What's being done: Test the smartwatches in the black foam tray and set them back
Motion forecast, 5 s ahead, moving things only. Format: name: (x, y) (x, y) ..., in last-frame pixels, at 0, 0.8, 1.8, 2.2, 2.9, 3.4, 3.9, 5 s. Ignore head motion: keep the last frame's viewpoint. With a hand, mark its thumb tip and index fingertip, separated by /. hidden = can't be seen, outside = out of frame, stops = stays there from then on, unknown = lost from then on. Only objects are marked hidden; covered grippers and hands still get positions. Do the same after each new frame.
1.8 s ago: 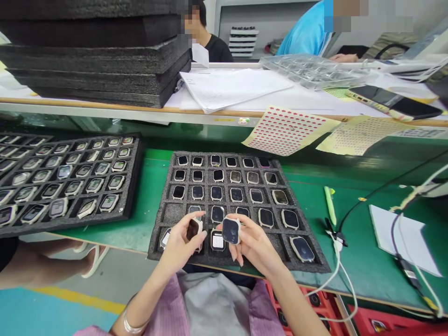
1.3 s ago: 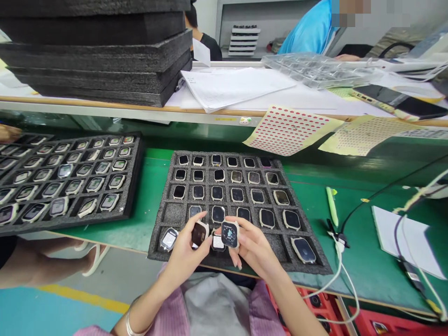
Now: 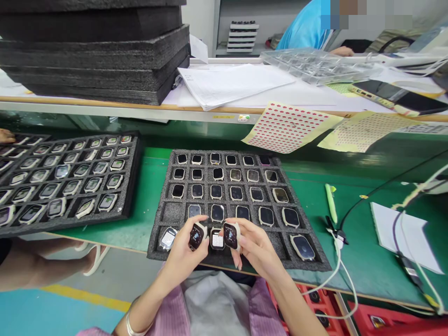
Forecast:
square smartwatch body: (197, 235) (199, 232) (204, 237) (199, 236) (196, 236) (203, 239) (203, 241) (203, 245)
square smartwatch body: (231, 234) (230, 230) (232, 237) (268, 245) (274, 247) stops
square smartwatch body: (302, 246) (302, 246) (302, 246) (303, 248) (304, 250) (259, 231) (238, 242) (234, 245)
left hand: (205, 238)/(206, 218) (210, 241)/(204, 214) (203, 236)/(209, 221) (200, 236)/(204, 220) (208, 239)/(204, 223) (214, 241)/(208, 215) unknown
right hand: (236, 236)/(226, 220) (238, 234)/(227, 217) (230, 234)/(226, 221) (264, 256)/(257, 235) (298, 245)/(299, 236) (263, 231)/(257, 210) (244, 239)/(230, 218) (237, 245)/(227, 226)

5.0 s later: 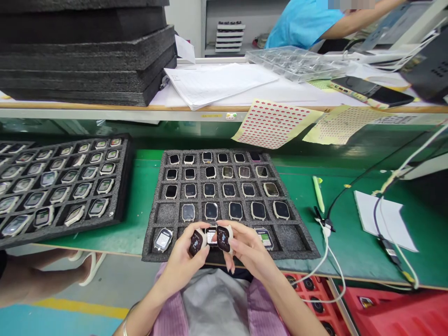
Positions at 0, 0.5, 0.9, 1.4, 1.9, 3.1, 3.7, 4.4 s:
square smartwatch body: (197, 242) (196, 240) (193, 241) (198, 235) (201, 239) (190, 234) (195, 234) (195, 238)
square smartwatch body: (224, 238) (225, 238) (226, 240) (229, 232) (229, 235) (290, 237) stops
square smartwatch body: (281, 210) (281, 210) (281, 210) (281, 210) (281, 210) (278, 209) (233, 232) (228, 239)
left hand: (207, 243)/(209, 224) (205, 243)/(208, 226) (204, 242)/(203, 224) (198, 238)/(203, 218) (201, 239)/(207, 222) (202, 233)/(196, 219) (204, 234)/(199, 212) (205, 241)/(203, 221)
right hand: (229, 239)/(219, 221) (229, 239)/(218, 222) (233, 240)/(221, 222) (232, 233)/(224, 210) (231, 233)/(223, 211) (278, 206)/(279, 203) (240, 227)/(226, 213) (235, 238)/(222, 223)

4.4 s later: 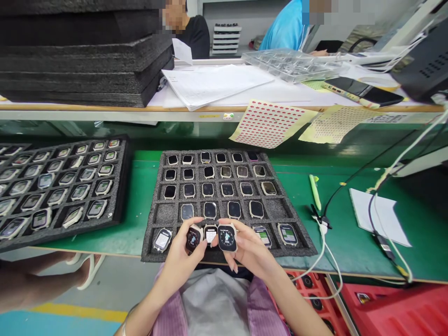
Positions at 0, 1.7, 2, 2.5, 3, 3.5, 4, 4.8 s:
square smartwatch body: (194, 237) (190, 237) (191, 237) (197, 233) (199, 234) (199, 231) (198, 230) (181, 223)
square smartwatch body: (227, 237) (230, 236) (228, 232) (227, 232) (228, 234) (246, 235) (283, 209) (283, 209)
left hand: (204, 240)/(202, 220) (200, 237)/(198, 220) (203, 238)/(199, 218) (196, 234)/(201, 216) (198, 235)/(203, 217) (200, 235)/(201, 213) (203, 228)/(205, 214) (190, 231)/(184, 206)
right hand: (234, 236)/(221, 222) (236, 238)/(225, 223) (235, 234)/(223, 220) (232, 229)/(221, 212) (228, 231)/(222, 219) (245, 246)/(239, 220) (278, 213)/(276, 198) (249, 206)/(253, 200)

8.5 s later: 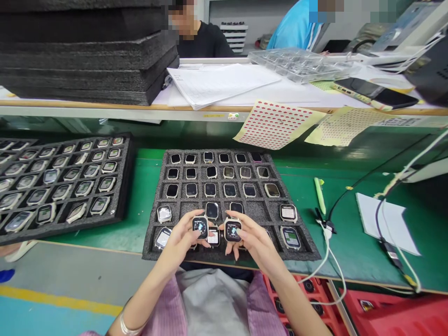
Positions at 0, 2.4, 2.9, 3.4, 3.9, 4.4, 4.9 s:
square smartwatch body: (233, 230) hidden hidden hidden (238, 232) (238, 234) (256, 220)
square smartwatch body: (200, 227) hidden hidden (203, 228) (210, 234) (211, 235) (208, 232)

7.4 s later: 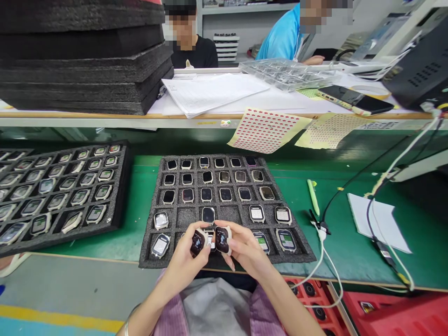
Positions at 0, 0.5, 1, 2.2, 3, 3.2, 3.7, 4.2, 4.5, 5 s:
square smartwatch body: (198, 242) (195, 241) (194, 240) (199, 237) (188, 233) (189, 235) (189, 238) (189, 240) stops
square smartwatch body: (223, 239) (223, 238) (224, 238) (225, 236) (227, 225) (227, 222) (229, 214) stops
square smartwatch body: (208, 215) (208, 215) (208, 215) (208, 215) (208, 215) (205, 216) (215, 226) (217, 234) stops
left hand: (205, 246)/(208, 226) (204, 242)/(205, 225) (203, 242)/(203, 225) (202, 237)/(204, 222) (199, 236)/(193, 218) (198, 234)/(194, 220) (198, 237)/(194, 219) (199, 241)/(196, 222) (199, 244)/(200, 226) (201, 243)/(201, 226)
right hand: (226, 239)/(215, 221) (227, 237)/(216, 220) (229, 239)/(217, 221) (225, 235)/(219, 215) (211, 221)/(208, 215) (205, 216)/(204, 205) (222, 225)/(214, 208) (225, 231)/(212, 216) (224, 233)/(213, 218) (223, 235)/(212, 219)

